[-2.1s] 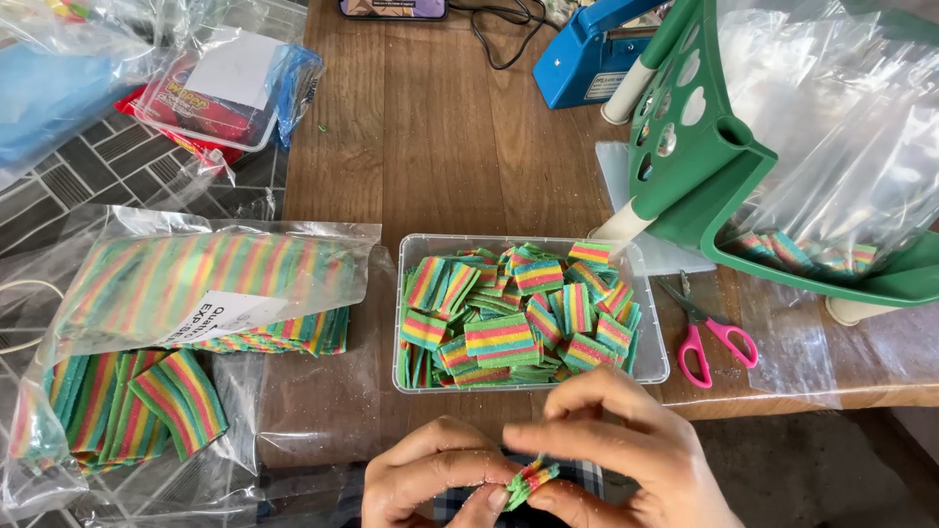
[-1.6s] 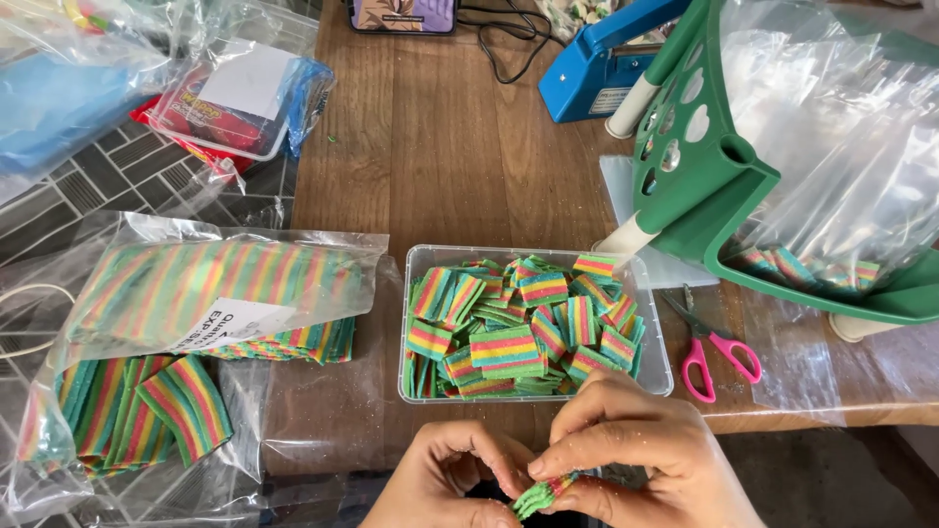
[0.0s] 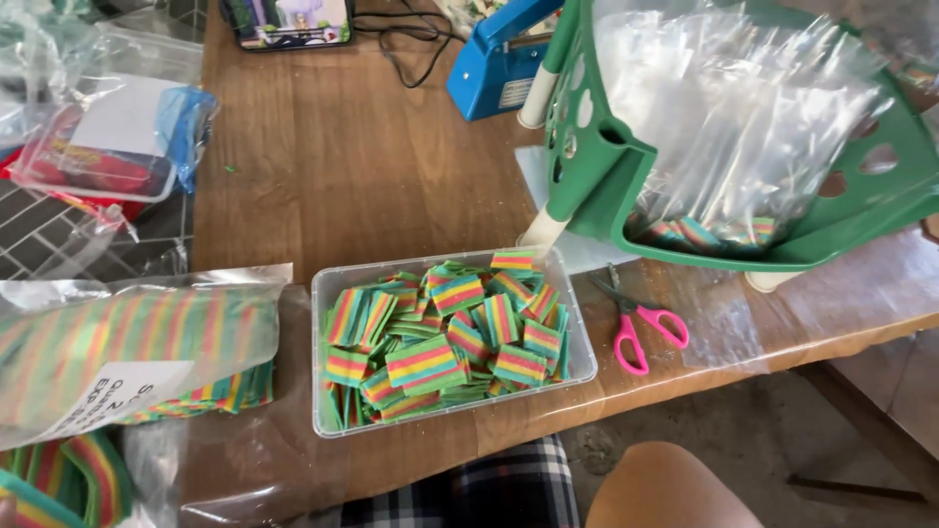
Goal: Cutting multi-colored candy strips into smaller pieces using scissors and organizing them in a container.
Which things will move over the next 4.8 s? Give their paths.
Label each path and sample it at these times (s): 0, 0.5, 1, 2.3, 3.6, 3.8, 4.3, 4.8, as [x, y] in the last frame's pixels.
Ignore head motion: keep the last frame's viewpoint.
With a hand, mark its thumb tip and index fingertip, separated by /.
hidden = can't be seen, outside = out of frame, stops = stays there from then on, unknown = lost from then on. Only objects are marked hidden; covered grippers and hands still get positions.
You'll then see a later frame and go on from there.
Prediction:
stack of rainbow candy strips: hidden hidden hidden [438, 496] [440, 508] [440, 514] [433, 505] [416, 514]

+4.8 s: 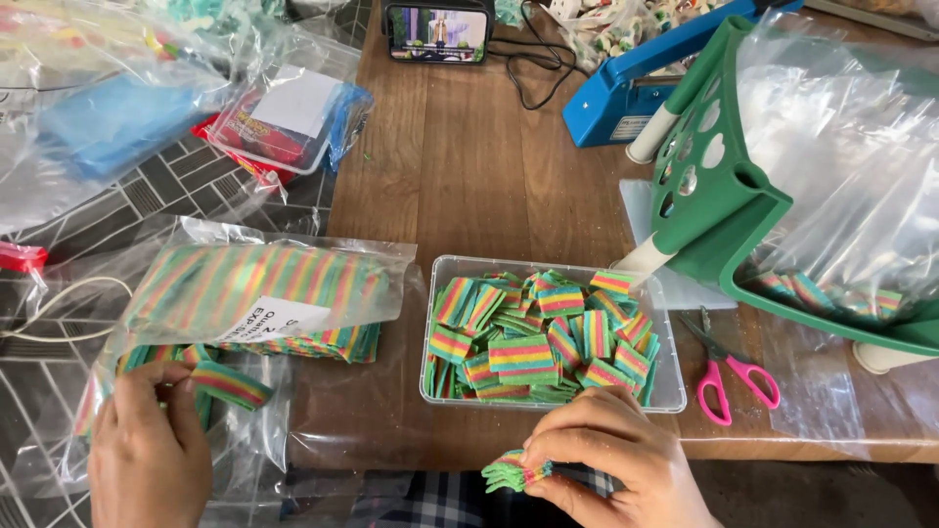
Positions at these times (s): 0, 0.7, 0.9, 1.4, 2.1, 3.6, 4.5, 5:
stack of rainbow candy strips: [515, 471] [493, 464] [493, 472] [526, 456] [530, 470] [607, 375] [541, 322] [522, 331]
single rainbow candy strip: [230, 384] [252, 358] stops
left hand: [181, 382]/[170, 375] [279, 389]/[277, 373] [449, 428]/[438, 396] [500, 450]/[495, 414] [498, 464]/[483, 444] [589, 423]/[589, 398] [552, 372]/[566, 322] [522, 371]/[542, 306]
right hand: [522, 470]/[528, 465] [504, 471]/[507, 465] [497, 476]/[502, 459] [530, 464]/[536, 447] [536, 470]/[535, 451] [610, 387]/[622, 365] [718, 361]/[717, 324] [719, 404]/[756, 384]

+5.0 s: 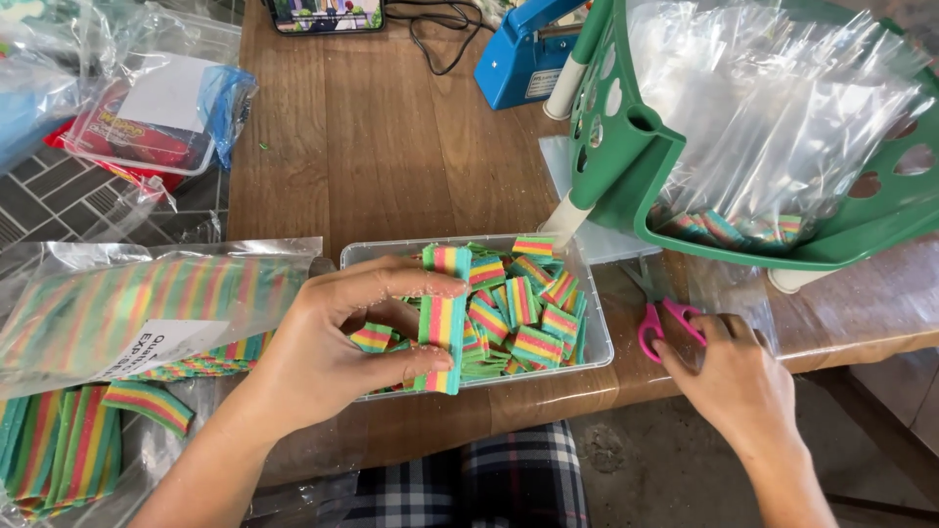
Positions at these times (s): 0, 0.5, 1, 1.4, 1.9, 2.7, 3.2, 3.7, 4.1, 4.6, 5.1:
pink-handled scissors: [656, 308] [672, 403] [575, 435] [561, 418] [555, 418] [555, 415] [565, 418] [613, 412] [660, 312] [642, 306] [642, 306]
stack of rainbow candy strips: [442, 318] [482, 345] [507, 343] [523, 369] [518, 373] [517, 377] [508, 368] [488, 320] [475, 287] [460, 278] [446, 274]
left hand: [448, 359]/[458, 289] [475, 383]/[521, 334] [481, 385]/[553, 345] [502, 417]/[577, 371] [499, 415]/[566, 377] [501, 417]/[573, 380] [492, 404]/[561, 371] [425, 295]/[477, 317] [421, 281]/[451, 265] [426, 276]/[443, 254] [57, 418]/[55, 358]
right hand: [661, 351]/[693, 326] [657, 484]/[658, 406] [593, 508]/[557, 424] [568, 510]/[537, 400] [573, 506]/[529, 405] [565, 504]/[560, 429] [541, 470]/[603, 449] [599, 469]/[612, 427] [668, 347]/[685, 303] [493, 296]/[503, 260] [574, 295]/[508, 272]

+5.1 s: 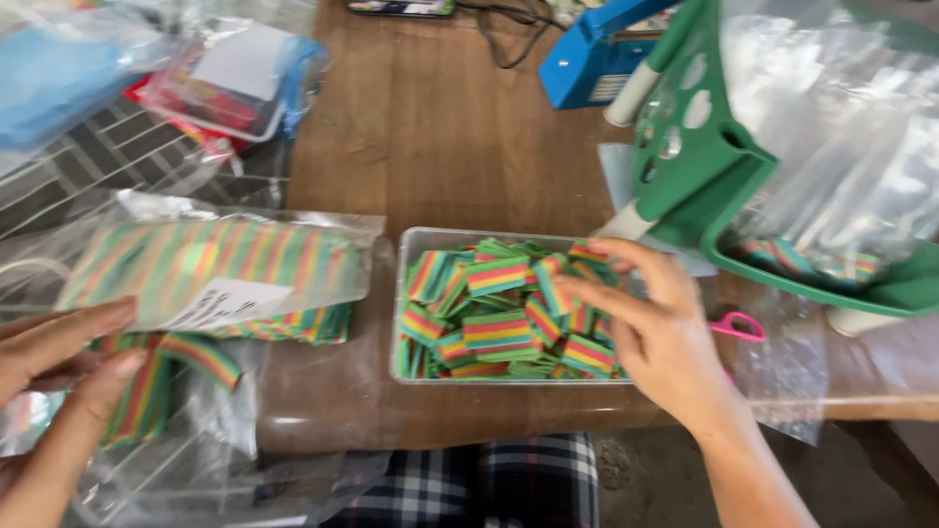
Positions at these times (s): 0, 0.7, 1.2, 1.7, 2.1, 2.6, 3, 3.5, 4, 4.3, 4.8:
stack of rainbow candy strips: hidden [119, 369] [117, 386] [455, 436] [489, 414] [507, 388] [541, 341] [556, 393] [565, 395] [557, 438] [560, 389]
left hand: [129, 369]/[133, 310] [166, 383]/[113, 360] [124, 384]/[82, 393] [440, 433]/[428, 412] [470, 379]/[481, 380] [495, 352]/[508, 334] [529, 357]/[517, 328] [533, 390]/[536, 385] [545, 398]/[549, 402] [536, 390]/[535, 396] [542, 397]/[530, 336]
right hand: [632, 309]/[569, 278] [629, 355]/[616, 343] [576, 377]/[561, 368] [463, 402]/[453, 373] [513, 394]/[512, 392] [640, 478]/[622, 477] [619, 467]/[626, 452] [566, 384]/[581, 375] [563, 396]/[578, 355] [577, 415]/[582, 402] [698, 502]/[621, 514]

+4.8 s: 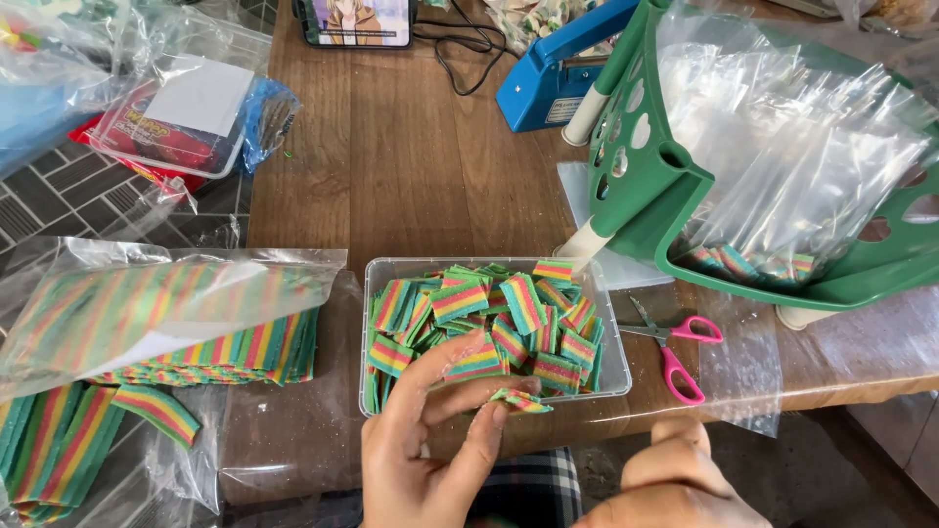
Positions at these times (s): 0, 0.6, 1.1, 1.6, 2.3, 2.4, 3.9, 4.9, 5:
stack of rainbow candy strips: [521, 400] [547, 440] [557, 445] [535, 458] [553, 454] [553, 453] [522, 493] [508, 476] [508, 477]
single rainbow candy strip: [159, 411] [159, 411] [159, 411] [159, 411] [159, 411] [159, 411] [159, 411] [500, 451] [508, 450]
left hand: [503, 410]/[488, 352] [532, 439]/[485, 369] [535, 448]/[497, 385] [505, 407]/[491, 373] [531, 441]/[541, 432] [530, 446]/[544, 439] [117, 411]/[93, 387] [487, 466]/[483, 447] [489, 467]/[490, 448]
right hand: [653, 499]/[587, 519] [546, 454]/[570, 436] [558, 451]/[574, 407] [565, 490]/[571, 477] [547, 464]/[578, 438] [549, 464]/[575, 430] [547, 501]/[544, 475] [512, 489]/[519, 461] [515, 491]/[521, 458]

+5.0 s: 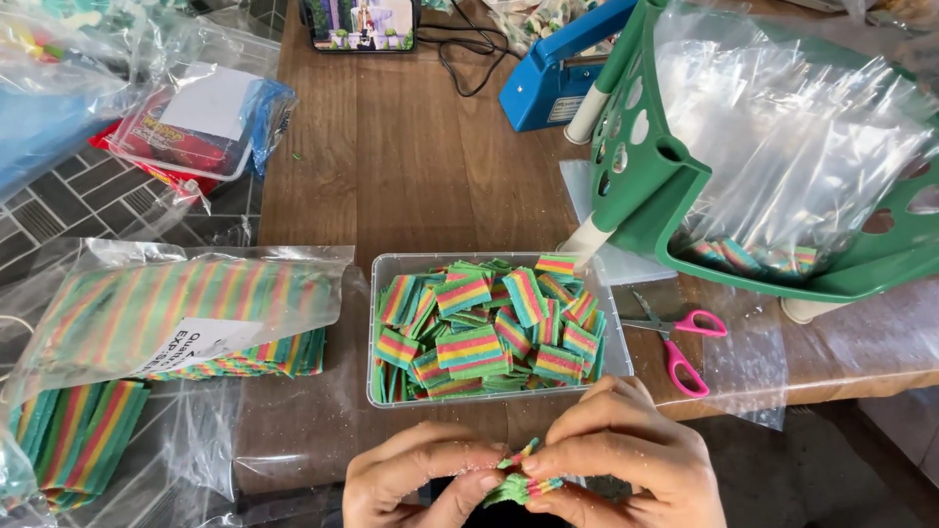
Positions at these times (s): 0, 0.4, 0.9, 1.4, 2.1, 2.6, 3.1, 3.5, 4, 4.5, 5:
pink-handled scissors: [669, 330] [669, 330] [669, 330] [669, 330] [669, 330] [669, 330] [669, 330] [682, 333] [683, 327] [667, 307] [719, 320]
stack of rainbow candy strips: [518, 481] [525, 486] [522, 497] [552, 495] [574, 487] [562, 447] [500, 381] [483, 363] [465, 347] [464, 340] [446, 339]
single rainbow candy strip: [518, 455] [529, 461] [529, 473] hidden hidden hidden hidden hidden hidden hidden hidden
small clear plastic bag: [745, 359] [745, 359] [745, 359] [745, 359] [745, 359] [745, 359] [732, 383] [726, 392] [722, 399] [719, 381] [716, 380]
left hand: [499, 471]/[499, 452] [500, 477]/[510, 465] [503, 478]/[516, 481] [511, 515]/[508, 496] outside/[532, 479] [554, 489]/[565, 477] [512, 421]/[515, 373] [484, 405]/[502, 343] [448, 385]/[505, 345] [447, 376]/[491, 330] [435, 375]/[477, 329]
right hand: [525, 495]/[530, 462] [520, 500]/[545, 466] [525, 510]/[540, 484] [563, 508]/[562, 471] [614, 489]/[597, 452] [592, 458]/[596, 415] [685, 343]/[690, 312] [682, 366]/[704, 317] [693, 372]/[701, 321] [684, 348]/[689, 300] [730, 332]/[736, 311]

